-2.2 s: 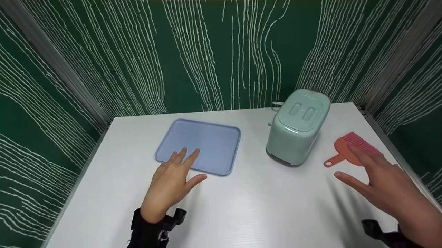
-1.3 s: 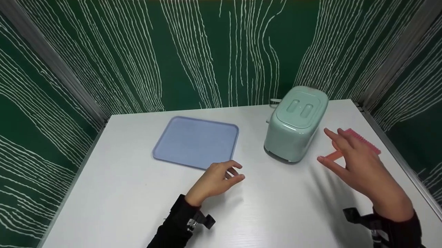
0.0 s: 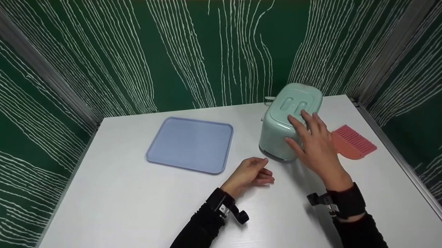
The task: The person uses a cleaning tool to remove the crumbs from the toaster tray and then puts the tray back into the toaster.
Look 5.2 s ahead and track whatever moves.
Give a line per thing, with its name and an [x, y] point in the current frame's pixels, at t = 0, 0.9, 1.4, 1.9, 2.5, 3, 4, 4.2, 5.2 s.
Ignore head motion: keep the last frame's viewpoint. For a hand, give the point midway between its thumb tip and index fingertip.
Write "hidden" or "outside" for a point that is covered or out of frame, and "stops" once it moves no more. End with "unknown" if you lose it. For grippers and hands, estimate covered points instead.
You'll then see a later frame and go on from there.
left hand: [278, 161] [280, 153] [281, 152] [281, 150] [280, 150] [281, 150] stops

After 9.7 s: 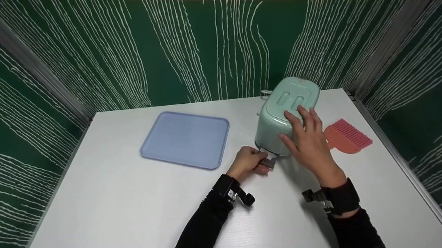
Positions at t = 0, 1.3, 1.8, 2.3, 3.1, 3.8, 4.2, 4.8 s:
gray metal crumb tray: [268, 158] [267, 159] [266, 159] [265, 160] [263, 162] [262, 163] [260, 165] [258, 166]
left hand: [275, 155] [275, 158] [273, 160] [273, 161] [270, 165] [267, 168] [265, 170] [262, 173]

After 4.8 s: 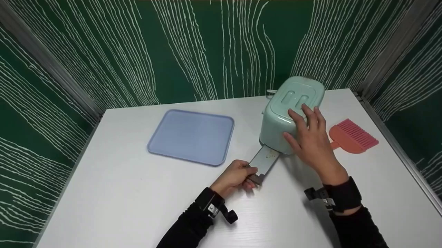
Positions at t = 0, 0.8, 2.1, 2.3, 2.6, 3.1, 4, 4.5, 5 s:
gray metal crumb tray: [262, 164] [259, 166] [252, 166] [250, 164] [244, 159] [228, 147] [200, 135] [196, 133] [196, 134]
left hand: [265, 171] [259, 175] [249, 175] [246, 173] [242, 168] [226, 156] [199, 143] [195, 142] [196, 141]

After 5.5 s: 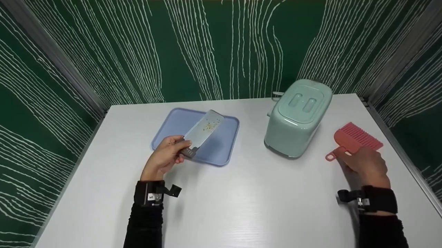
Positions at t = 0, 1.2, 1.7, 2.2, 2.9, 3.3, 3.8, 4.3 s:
gray metal crumb tray: [202, 133] [202, 134] [203, 134] [202, 134] [202, 134] [201, 134] [194, 133] [189, 133]
pink and orange hand brush: [356, 140] [350, 139] [352, 140] [352, 137] [348, 133] [365, 124] [364, 113] [319, 106]
left hand: [201, 142] [201, 142] [202, 142] [201, 141] [200, 142] [200, 142] [194, 141] [189, 141]
right hand: [351, 158] [359, 158] [357, 154] [354, 152] [367, 145] [373, 142] [378, 133] [357, 127]

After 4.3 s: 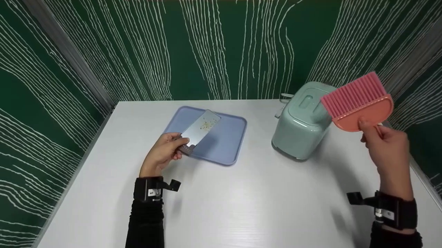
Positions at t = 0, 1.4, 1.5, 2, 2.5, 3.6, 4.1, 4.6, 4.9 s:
gray metal crumb tray: [198, 131] [190, 138] [188, 142] [187, 146] [187, 144] [190, 137] [192, 137] stops
pink and orange hand brush: [358, 103] [212, 122] [209, 124] [205, 130] [208, 130] [213, 128] [216, 127] stops
right hand: [369, 131] [238, 136] [235, 138] [231, 143] [232, 143] [236, 142] [238, 141] stops

